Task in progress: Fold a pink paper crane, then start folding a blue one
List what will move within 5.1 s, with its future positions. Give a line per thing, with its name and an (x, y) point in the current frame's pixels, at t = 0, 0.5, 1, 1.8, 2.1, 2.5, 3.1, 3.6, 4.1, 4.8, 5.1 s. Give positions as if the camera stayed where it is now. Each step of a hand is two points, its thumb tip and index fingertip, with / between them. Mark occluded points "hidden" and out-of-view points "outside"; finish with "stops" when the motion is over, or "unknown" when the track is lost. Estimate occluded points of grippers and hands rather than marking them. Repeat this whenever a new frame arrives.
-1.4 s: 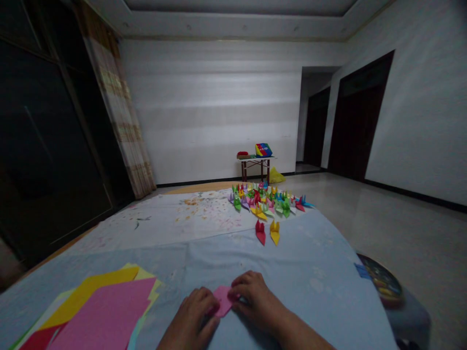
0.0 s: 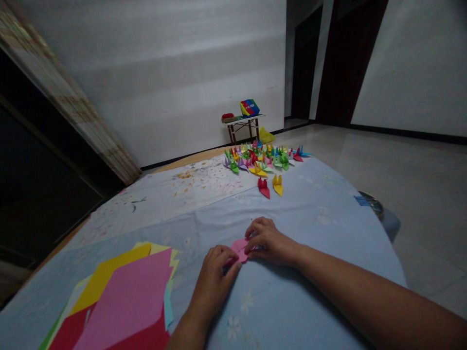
left hand: (240, 264)/(241, 263) (238, 260)/(242, 262) (238, 258)/(240, 263) (238, 258)/(241, 260) (237, 257)/(239, 261) (237, 256)/(238, 262) (237, 257)/(237, 262) (236, 259)/(237, 261) (233, 260)/(237, 261) (241, 277)/(244, 261) (240, 280)/(240, 268)
right hand: (248, 259)/(245, 254) (247, 256)/(247, 255) (245, 253)/(246, 254) (243, 255)/(246, 255) (243, 253)/(247, 253) (242, 253)/(246, 253) (243, 253)/(247, 254) (244, 253)/(247, 252) (254, 247)/(253, 247) (245, 251)/(252, 245) (251, 248)/(255, 244)

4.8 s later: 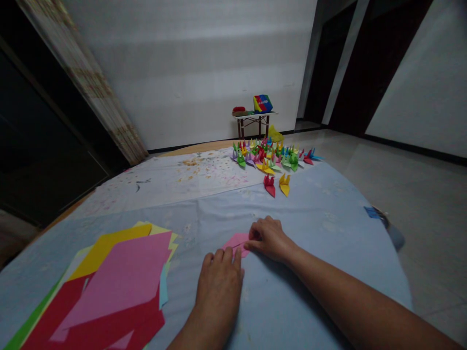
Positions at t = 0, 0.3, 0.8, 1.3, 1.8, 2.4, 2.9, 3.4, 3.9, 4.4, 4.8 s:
folded pink origami paper: (239, 244) (240, 245) (241, 243) (244, 245) (245, 255) (243, 254) (242, 248) stops
left hand: (239, 270)/(242, 255) (238, 273)/(239, 261) (236, 258)/(234, 247) (247, 261)/(248, 266) (240, 257)/(244, 250) (242, 260)/(243, 254) (239, 258)/(241, 253) (239, 257)/(242, 253) (240, 255)/(241, 259) (240, 253)/(240, 257) (239, 250)/(239, 254)
right hand: (245, 245)/(252, 241) (251, 243)/(255, 240) (251, 242)/(252, 240) (249, 245)/(244, 234) (244, 250)/(240, 250) (252, 269)/(245, 255) (248, 257)/(245, 249) (249, 257)/(244, 247) (247, 255)/(247, 254) (247, 252)/(248, 251) (246, 248)/(249, 251)

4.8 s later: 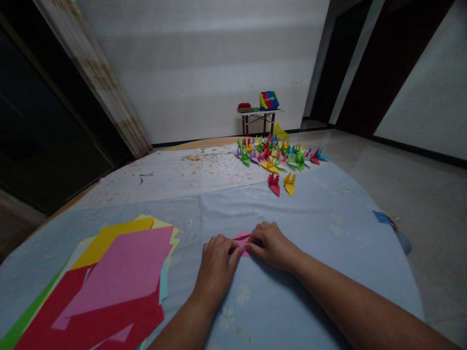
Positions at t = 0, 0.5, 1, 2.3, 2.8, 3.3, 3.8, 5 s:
left hand: (242, 249)/(240, 252) (238, 247)/(236, 250) (238, 249)/(237, 251) (245, 264)/(249, 252) (245, 265)/(248, 253) (244, 266)/(248, 253) (248, 261)/(248, 253) (245, 238)/(244, 234)
right hand: (249, 247)/(251, 250) (250, 245)/(251, 248) (254, 242)/(255, 243) (246, 241)/(253, 242) (251, 239)/(256, 241) (261, 239)/(263, 239) (259, 251)/(257, 236) (250, 234)/(242, 233)

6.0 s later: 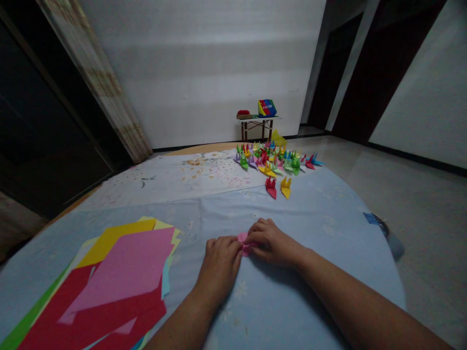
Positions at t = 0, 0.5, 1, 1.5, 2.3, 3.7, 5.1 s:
right hand: (250, 250)/(246, 249) (250, 252)/(248, 252) (250, 251)/(249, 251) (248, 247)/(250, 247) (248, 245)/(249, 246) (254, 242)/(260, 239) (253, 242)/(249, 235)

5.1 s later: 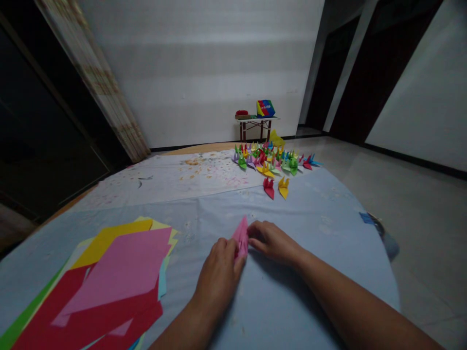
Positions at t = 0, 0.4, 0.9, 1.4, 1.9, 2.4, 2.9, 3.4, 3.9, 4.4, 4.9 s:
left hand: (244, 257)/(244, 257) (231, 242)/(235, 241) (233, 251)/(240, 246) (237, 253)/(239, 252) (236, 249)/(239, 253) (235, 245)/(235, 250) (234, 245)/(234, 248) (232, 246)/(231, 246) (230, 247)/(230, 246) (228, 248)/(230, 245) (228, 249)/(234, 238)
right hand: (250, 242)/(247, 235) (243, 243)/(242, 237) (249, 246)/(239, 242) (243, 251)/(241, 249) (244, 247)/(244, 247) (242, 242)/(246, 245) (242, 242)/(247, 244) (242, 241)/(247, 242) (239, 239)/(249, 241) (253, 231)/(259, 232) (257, 235)/(256, 235)

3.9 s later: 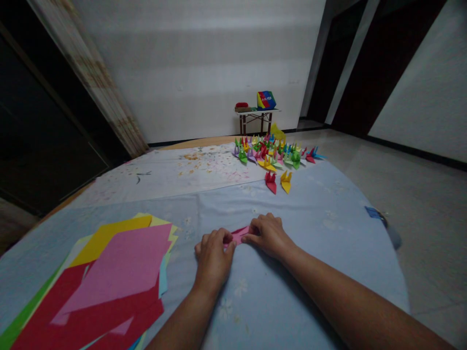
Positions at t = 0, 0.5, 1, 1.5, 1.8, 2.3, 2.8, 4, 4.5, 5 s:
folded pink origami paper: (239, 236) (242, 235) (243, 235) (236, 238) (239, 223) (233, 225) (239, 228) (227, 226) (231, 224) (240, 231)
left hand: (232, 243)/(232, 242) (230, 245)/(232, 241) (230, 246)/(236, 234) (225, 233)/(225, 224) (229, 228)/(230, 234) (236, 230)/(238, 230) (240, 232)/(244, 227) (232, 235)/(239, 229) (235, 240)/(229, 222) (236, 236)/(237, 234)
right hand: (241, 235)/(252, 236) (255, 227)/(262, 228) (259, 230)/(258, 230) (242, 246)/(239, 236) (246, 232)/(243, 218) (244, 234)/(241, 225) (245, 229)/(245, 226) (234, 238)/(230, 234) (238, 236)/(238, 232) (240, 228)/(242, 231)

